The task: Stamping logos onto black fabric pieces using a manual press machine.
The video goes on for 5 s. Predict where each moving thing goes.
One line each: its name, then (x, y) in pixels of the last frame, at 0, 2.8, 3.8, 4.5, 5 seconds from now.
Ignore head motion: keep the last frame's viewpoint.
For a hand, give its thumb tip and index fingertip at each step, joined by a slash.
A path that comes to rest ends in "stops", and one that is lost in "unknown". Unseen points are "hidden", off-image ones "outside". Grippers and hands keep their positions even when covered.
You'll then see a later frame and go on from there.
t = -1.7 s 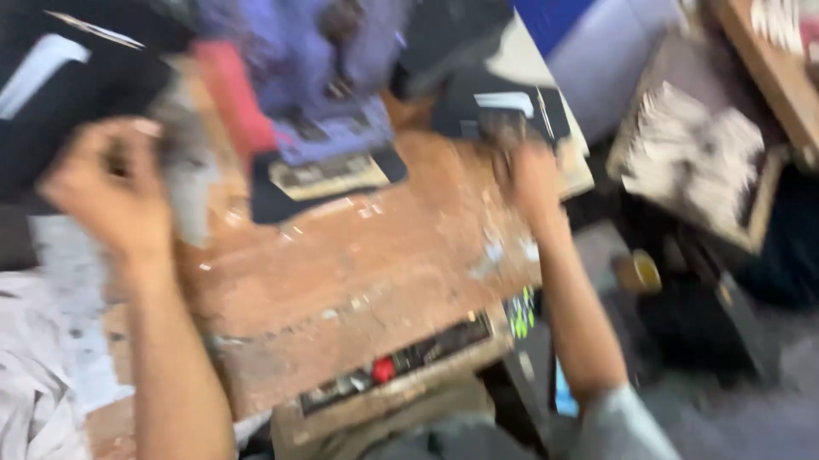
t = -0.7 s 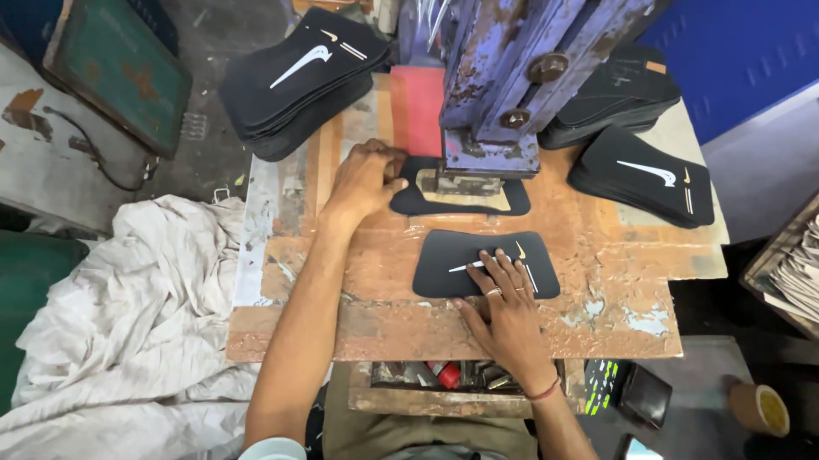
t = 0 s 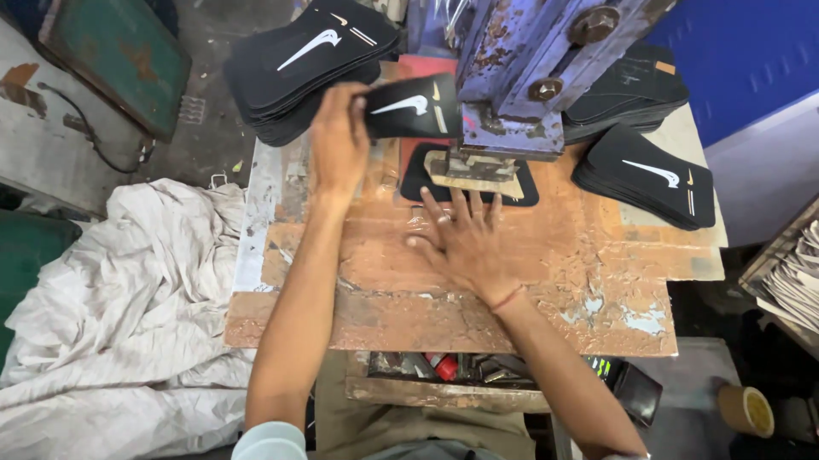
black fabric piece with logo: (407, 107) (313, 35) (313, 35) (313, 35) hidden
black fabric piece with logo: (470, 178) (476, 173) (374, 67) (356, 59) (316, 37)
black fabric piece with logo: (650, 174) hidden (467, 166) (461, 171) (461, 171)
left hand: (356, 102)/(363, 91) (423, 160)/(417, 140) (312, 67)/(309, 56) (286, 65)/(281, 47) (325, 107)/(323, 61)

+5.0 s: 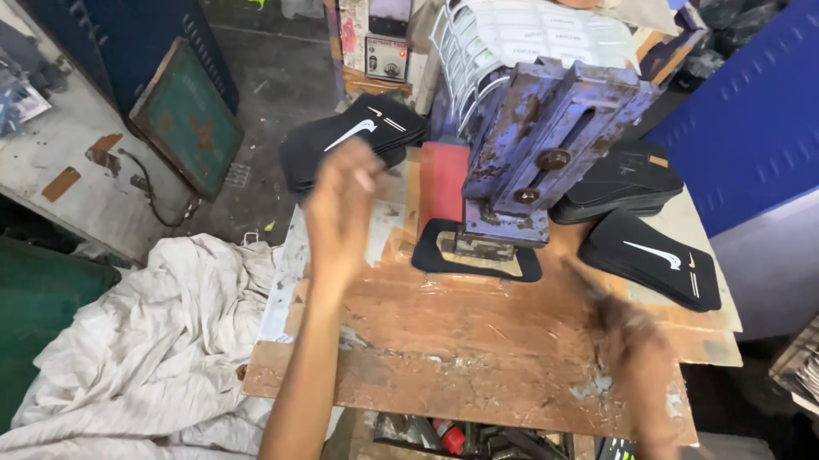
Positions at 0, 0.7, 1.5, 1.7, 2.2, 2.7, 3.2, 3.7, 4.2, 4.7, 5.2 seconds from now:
black fabric piece with logo: (476, 253) (476, 253) (486, 244) (457, 214) (416, 168) (408, 161) (344, 126) (354, 137) stops
black fabric piece with logo: (654, 257) (524, 337) (516, 329) (498, 288) (486, 248) (485, 254) (485, 254) (485, 254) (485, 254) (487, 256) (452, 203)
black fabric piece with logo: hidden hidden (658, 250) (658, 250) (658, 250) (658, 250) (675, 258) (508, 324) (500, 323) (506, 321) (508, 321)
left hand: (363, 193)/(366, 158) (507, 255)/(541, 235) (435, 230)/(434, 215) (425, 200)/(428, 192) (365, 166)/(366, 158) (354, 165)/(352, 155) (294, 129)/(283, 114) (390, 176)/(386, 172) (400, 183)/(395, 182) (434, 237)/(436, 219) (419, 194)/(421, 184)
right hand: (606, 319)/(609, 298) (493, 369)/(513, 328) (451, 396)/(467, 345) (442, 356)/(454, 303) (428, 301)/(442, 260) (452, 377)/(462, 334) (624, 284)/(670, 247) (480, 362)/(491, 331) stops

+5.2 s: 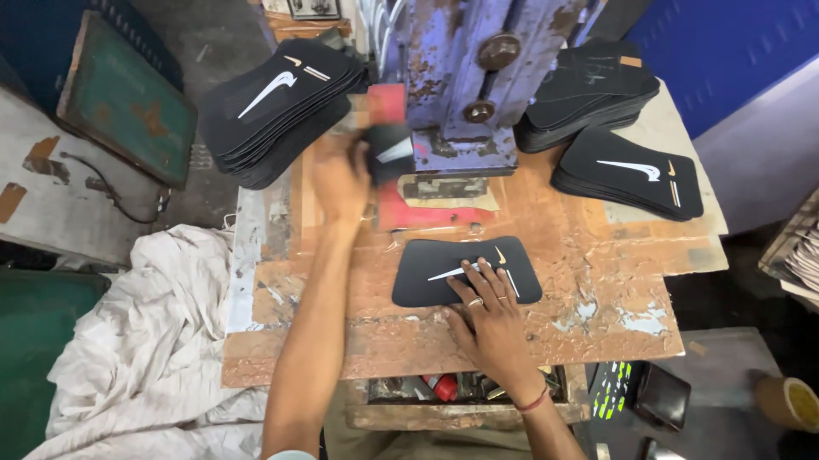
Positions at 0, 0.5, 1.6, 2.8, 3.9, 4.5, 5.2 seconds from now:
black fabric piece with logo: (395, 151) (328, 277) (321, 288) (317, 311) (398, 308) (411, 300) (308, 433)
black fabric piece with logo: (465, 271) (516, 290) (514, 288) (459, 224) (445, 200) stops
left hand: (360, 147)/(360, 135) (252, 262)/(256, 249) (449, 256)/(447, 223) (288, 331)/(274, 308) (356, 333)/(355, 315) (371, 331)/(375, 313) (249, 427)/(266, 409)
right hand: (448, 313)/(453, 281) (490, 320)/(500, 294) (489, 316)/(502, 291) (410, 300)/(417, 242) (422, 317)/(415, 304) (474, 286)/(444, 283) (527, 297)/(526, 286)

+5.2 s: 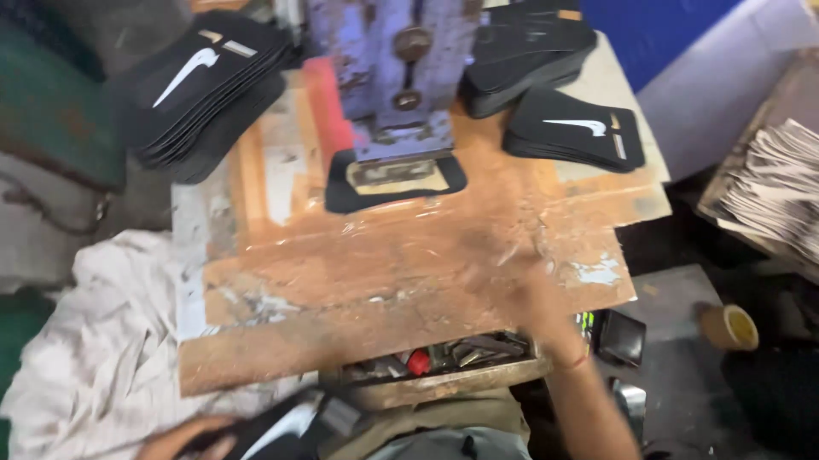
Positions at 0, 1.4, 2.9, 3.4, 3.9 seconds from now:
black fabric piece with logo: (288, 428) (186, 83) (186, 83) hidden hidden
black fabric piece with logo: (394, 178) (403, 174) (300, 311) (202, 78) (202, 78)
black fabric piece with logo: (576, 126) (428, 262) (387, 191) stops
left hand: (224, 433)/(241, 411) (343, 186)/(337, 179) (247, 325)/(255, 313) (108, 107)/(59, 82) (314, 292)/(310, 285)
right hand: (484, 266)/(483, 254) (403, 315)/(410, 271) (407, 323)/(405, 282) (408, 323)/(405, 284) (561, 184)/(559, 159)

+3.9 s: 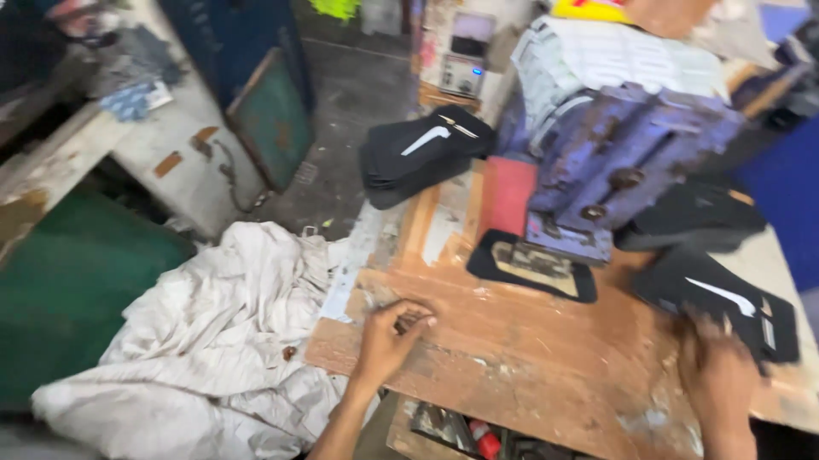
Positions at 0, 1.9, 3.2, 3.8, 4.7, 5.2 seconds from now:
black fabric piece with logo: (532, 268) (518, 273) (407, 334) (419, 147) (425, 142) (425, 142)
black fabric piece with logo: (719, 298) hidden (532, 268) stops
black fabric piece with logo: hidden hidden (721, 296) (721, 296) (595, 365) (541, 347)
left hand: (431, 321)/(428, 314) (468, 266)/(466, 251) (376, 333)/(375, 331) (384, 160)/(382, 152) (431, 318)/(435, 310) (434, 321)/(434, 316)

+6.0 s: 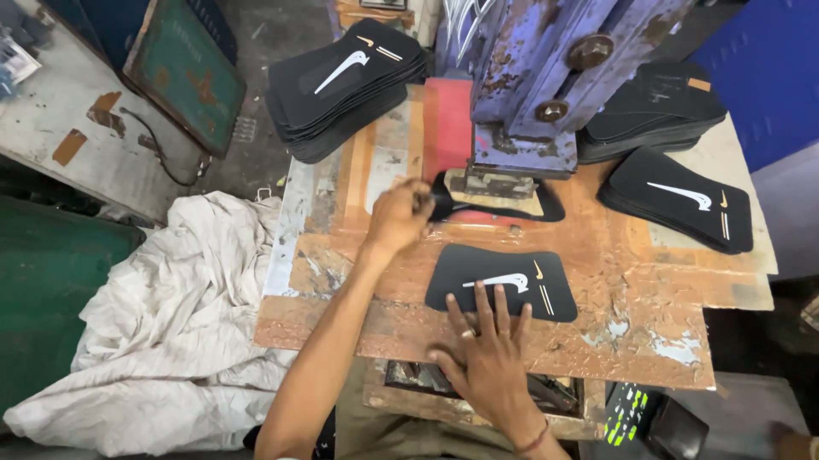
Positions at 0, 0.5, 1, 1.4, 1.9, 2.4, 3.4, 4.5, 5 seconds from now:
black fabric piece with logo: (495, 198) (364, 281) (361, 281) (360, 281) (348, 82) stops
black fabric piece with logo: (500, 282) (495, 196) (485, 202) (485, 202) (485, 202) (485, 202) (485, 202) (366, 284) (362, 288)
black fabric piece with logo: (680, 197) (680, 197) (680, 197) (680, 197) (680, 197) (679, 206) (509, 287) (491, 200) (481, 206)
left hand: (427, 201)/(426, 193) (329, 293)/(331, 282) (326, 294)/(325, 298) (327, 296)/(325, 295) (302, 84)/(267, 48) (393, 286)/(393, 281) (395, 262)/(386, 236) (331, 290)/(333, 289) (329, 302)/(332, 295)
right hand: (437, 349)/(454, 298) (426, 259)/(444, 208) (452, 308)/(460, 263) (459, 338)/(469, 297) (457, 335)/(467, 296) (642, 229)/(678, 193) (478, 321)/(490, 286) (424, 263)/(441, 213) (462, 338)/(469, 294)

